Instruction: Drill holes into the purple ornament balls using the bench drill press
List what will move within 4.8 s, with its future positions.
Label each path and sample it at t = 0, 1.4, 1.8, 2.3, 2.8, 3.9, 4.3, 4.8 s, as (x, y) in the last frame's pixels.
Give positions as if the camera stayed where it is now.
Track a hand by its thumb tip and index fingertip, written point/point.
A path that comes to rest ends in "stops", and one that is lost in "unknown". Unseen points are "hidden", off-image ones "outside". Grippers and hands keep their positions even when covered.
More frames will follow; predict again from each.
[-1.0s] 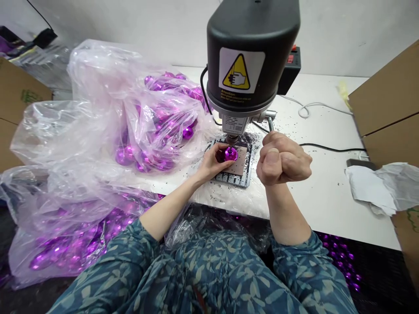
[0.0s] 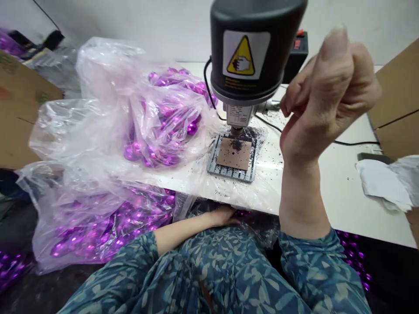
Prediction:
shiny purple ornament ball: hidden (214, 138) (228, 147) (233, 150) (235, 149) (236, 148) (248, 205) hidden
metal drill press feed lever: (279, 106) (287, 98) (290, 99) (290, 99) (285, 102) (280, 113) (290, 107) (281, 99)
left hand: (239, 224)/(239, 221) (210, 130)/(214, 132) (229, 147)/(226, 138) (236, 156)/(232, 142) (238, 156)/(234, 142) (240, 156)/(233, 142) (246, 212)/(247, 202) (220, 173)/(230, 169)

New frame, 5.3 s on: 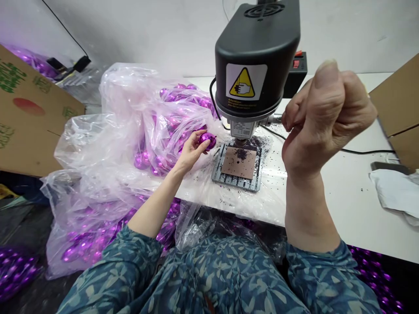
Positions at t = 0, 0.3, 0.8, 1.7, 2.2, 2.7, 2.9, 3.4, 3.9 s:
shiny purple ornament ball: (208, 141) (226, 158) (238, 161) (242, 159) (240, 160) (237, 161) (224, 167) (219, 182) (211, 187)
metal drill press feed lever: (280, 119) (283, 122) (289, 121) (283, 123) (279, 130) (288, 116) (286, 116) (281, 119) (277, 121)
left hand: (208, 142)/(208, 134) (228, 160)/(224, 148) (238, 167)/(237, 152) (245, 167)/(238, 154) (244, 167)/(238, 154) (240, 168)/(230, 157) (230, 176)/(218, 162) (222, 188)/(215, 168) (206, 172)/(220, 175)
right hand: (325, 59)/(306, 123) (327, 66)/(308, 125) (325, 80)/(296, 123) (297, 119)/(293, 156) (278, 149)/(285, 172) (358, 30)/(312, 101) unknown

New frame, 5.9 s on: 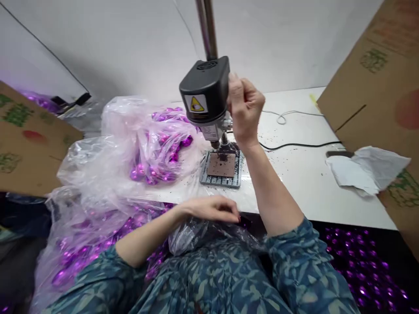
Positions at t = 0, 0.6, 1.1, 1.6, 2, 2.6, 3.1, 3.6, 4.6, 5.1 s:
shiny purple ornament ball: hidden hidden (190, 144) (203, 158) (206, 158) (213, 156) (214, 157) (211, 155) (215, 158) (221, 161)
metal drill press feed lever: (230, 121) (227, 117) (226, 115) (223, 117) (221, 118) (222, 118) stops
right hand: (242, 73)/(233, 103) (229, 68)/(238, 106) (231, 67)/(239, 105) (230, 70)/(237, 105) (225, 75)/(235, 105) (225, 81)/(228, 102) (230, 81)/(227, 99) (227, 86)/(224, 97) (230, 86)/(222, 91) (232, 81)/(228, 95)

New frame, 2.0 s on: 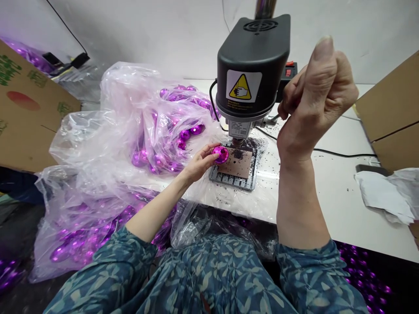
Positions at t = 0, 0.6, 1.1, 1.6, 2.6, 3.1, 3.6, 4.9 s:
shiny purple ornament ball: (221, 155) (228, 153) (229, 154) (225, 150) (230, 156) (235, 159) stops
metal drill press feed lever: (276, 117) (276, 118) (277, 119) (278, 120) (280, 121) (281, 121) (278, 122) (272, 128)
left hand: (221, 156)/(218, 146) (229, 153)/(225, 146) (229, 153)/(227, 147) (224, 147)/(222, 143) (231, 158)/(229, 147) (237, 166)/(233, 152) (239, 166)/(235, 152) (241, 165)/(236, 152)
right hand: (336, 39)/(298, 98) (325, 53)/(289, 92) (326, 55)/(290, 87) (320, 64)/(288, 84) (328, 64)/(294, 73) (349, 54)/(296, 82) (318, 68)/(290, 107) (275, 143)/(278, 163)

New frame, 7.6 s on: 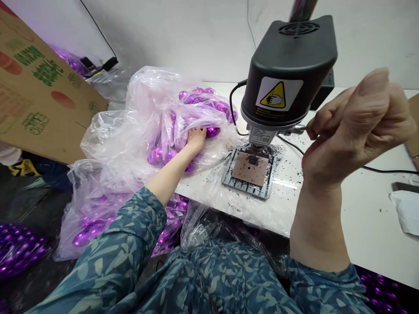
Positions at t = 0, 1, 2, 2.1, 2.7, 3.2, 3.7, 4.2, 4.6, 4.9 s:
shiny purple ornament ball: hidden (243, 158) (251, 165) (251, 165) (251, 165) (251, 166) (255, 230) hidden hidden hidden
metal drill press feed lever: (304, 129) (310, 133) (309, 135) (308, 134) (302, 138) (300, 141) (309, 137) (306, 131) (307, 129) (311, 131)
left hand: (205, 138)/(207, 134) (245, 162)/(240, 151) (255, 174)/(249, 159) (255, 174)/(248, 159) (254, 173)/(248, 159) (255, 173)/(248, 159) (252, 240)/(258, 231) (232, 184)/(239, 184) (213, 137)/(218, 133) (225, 148)/(221, 140)
right hand: (391, 75)/(332, 132) (377, 94)/(328, 130) (361, 103)/(319, 138) (358, 108)/(320, 147) (319, 149)/(310, 177) (302, 165)/(301, 184) (373, 95)/(326, 122) (373, 85)/(334, 131) (376, 81)/(332, 130) (378, 82)/(332, 132)

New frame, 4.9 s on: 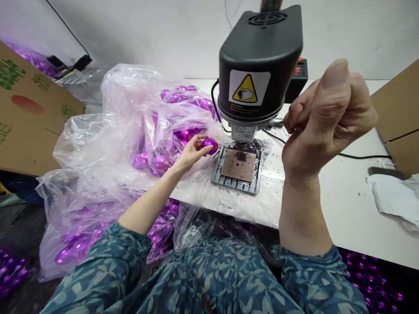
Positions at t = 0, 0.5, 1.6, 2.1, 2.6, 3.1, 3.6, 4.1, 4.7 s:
shiny purple ornament ball: (210, 146) (233, 157) (239, 162) (239, 161) (238, 162) (251, 234) hidden hidden hidden
shiny purple ornament ball: (199, 132) (199, 132) (199, 132) (199, 132) (199, 132) (199, 132) (201, 130) (223, 159) (235, 162)
metal drill press feed lever: (283, 123) (285, 126) (280, 130) (279, 132) (279, 127) (280, 127) (279, 123) (282, 126) (288, 126)
left hand: (212, 145)/(208, 138) (234, 159)/(230, 150) (240, 169)/(236, 155) (241, 169)/(236, 155) (239, 168)/(234, 155) (244, 245)/(252, 248) (198, 136)/(200, 130) (225, 165)/(222, 149) (236, 169)/(236, 155)
right hand: (337, 67)/(304, 123) (331, 78)/(303, 125) (293, 136)/(292, 167) (284, 154)/(287, 175) (306, 115)/(293, 153) (322, 83)/(303, 131) (332, 71)/(302, 129) (345, 80)/(305, 129) (330, 88)/(295, 127)

